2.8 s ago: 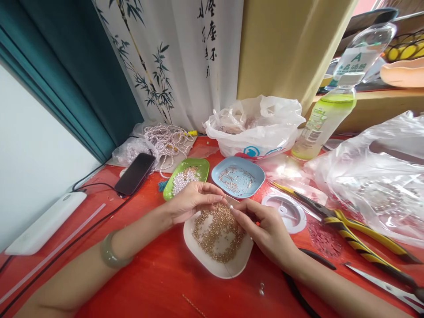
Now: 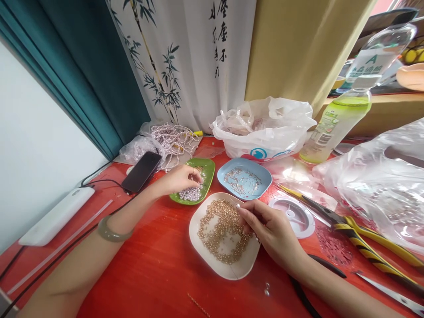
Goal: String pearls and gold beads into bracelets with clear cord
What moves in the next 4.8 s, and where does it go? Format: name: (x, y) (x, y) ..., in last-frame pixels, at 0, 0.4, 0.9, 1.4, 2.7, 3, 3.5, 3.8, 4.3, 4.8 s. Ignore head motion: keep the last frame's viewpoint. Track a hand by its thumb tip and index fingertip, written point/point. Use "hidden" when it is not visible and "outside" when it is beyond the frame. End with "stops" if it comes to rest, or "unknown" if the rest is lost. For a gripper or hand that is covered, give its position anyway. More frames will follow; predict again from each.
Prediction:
left hand: (199, 185)/(201, 184) (207, 182)/(207, 184) (228, 197)/(229, 195) (229, 198)/(230, 197) (236, 210)/(238, 204) (232, 205)/(232, 191) (215, 206)/(220, 214) (221, 211)/(222, 217) (220, 209)/(221, 214) (231, 202)/(227, 199)
right hand: (242, 210)/(240, 219) (242, 211)/(240, 220) (242, 211)/(241, 221) (242, 211)/(242, 223) (238, 214)/(233, 206) (239, 212)/(235, 206) (243, 208)/(237, 197) (243, 208)/(237, 198) (242, 209)/(237, 201) (241, 212)/(237, 208)

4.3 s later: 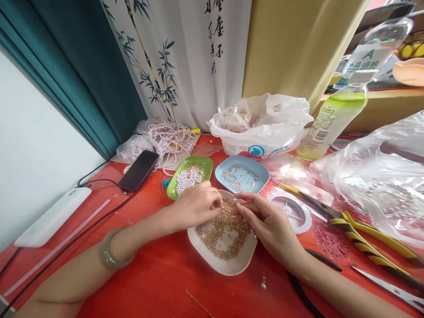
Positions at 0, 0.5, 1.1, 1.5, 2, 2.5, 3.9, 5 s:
clear cord strung with pearls and gold beads: (237, 203) (235, 203) (236, 204) (235, 204) (234, 204) (241, 214) (245, 221) (240, 212)
left hand: (218, 206)/(219, 211) (228, 199)/(225, 196) (227, 197)/(226, 195) (228, 198)/(227, 196) (230, 201)/(229, 198) (229, 192)/(228, 192) (197, 177)/(199, 177) (230, 203)/(231, 198)
right hand: (240, 206)/(234, 198) (239, 209)/(235, 205) (240, 210)/(237, 206) (239, 210)/(237, 206) (238, 210)/(234, 205) (243, 206)/(234, 203) (241, 208)/(236, 211) (241, 212)/(239, 220)

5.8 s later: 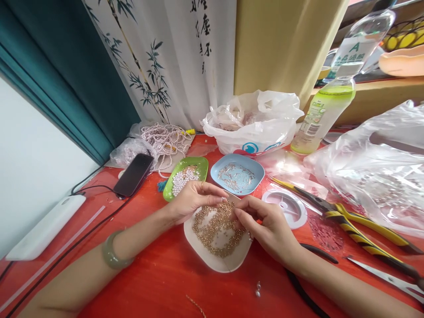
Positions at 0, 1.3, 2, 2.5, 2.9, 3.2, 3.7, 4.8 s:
right hand: (237, 211)/(235, 220) (235, 210)/(232, 217) (235, 206)/(229, 212) (235, 209)/(231, 216) (237, 210)/(234, 219) (236, 211)/(235, 220) (235, 210)/(233, 219) (236, 210)/(232, 217)

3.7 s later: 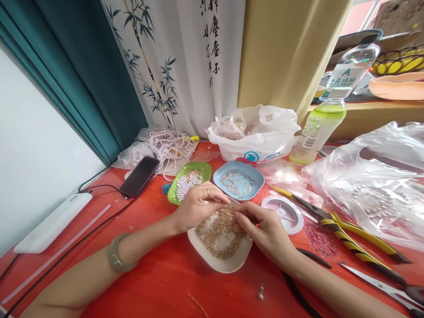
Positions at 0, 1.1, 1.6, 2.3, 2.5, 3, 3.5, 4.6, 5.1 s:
left hand: (228, 206)/(230, 205) (230, 208)/(228, 205) (224, 203)/(226, 200) (216, 210)/(214, 215) (217, 210)/(213, 214) (226, 204)/(224, 202) (229, 204)/(225, 201) (203, 180)/(205, 183) (198, 184)/(200, 187)

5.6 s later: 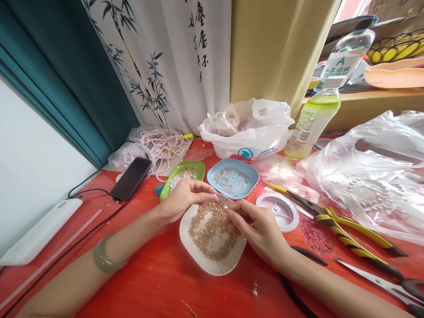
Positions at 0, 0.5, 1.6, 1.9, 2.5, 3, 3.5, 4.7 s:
clear cord strung with pearls and gold beads: (226, 208) (226, 208) (224, 210) (223, 207) (237, 221) (236, 221) (235, 220) (226, 206)
left hand: (217, 198)/(217, 195) (219, 203)/(217, 198) (222, 209)/(220, 207) (222, 207)/(222, 199) (186, 178)/(189, 179) (205, 204)/(206, 207) (207, 208)/(208, 212) (219, 198)/(215, 195)

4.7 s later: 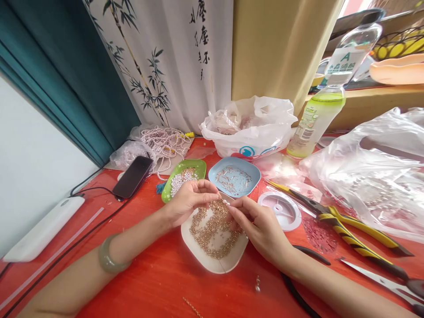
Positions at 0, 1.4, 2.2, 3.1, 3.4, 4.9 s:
clear cord strung with pearls and gold beads: (227, 204) (227, 205) (236, 224) (237, 224) (236, 224) (236, 227)
left hand: (220, 197)/(217, 193) (222, 201)/(221, 200) (222, 198)/(220, 200) (187, 186)/(191, 187) (191, 186)/(193, 188) (223, 202)/(220, 199)

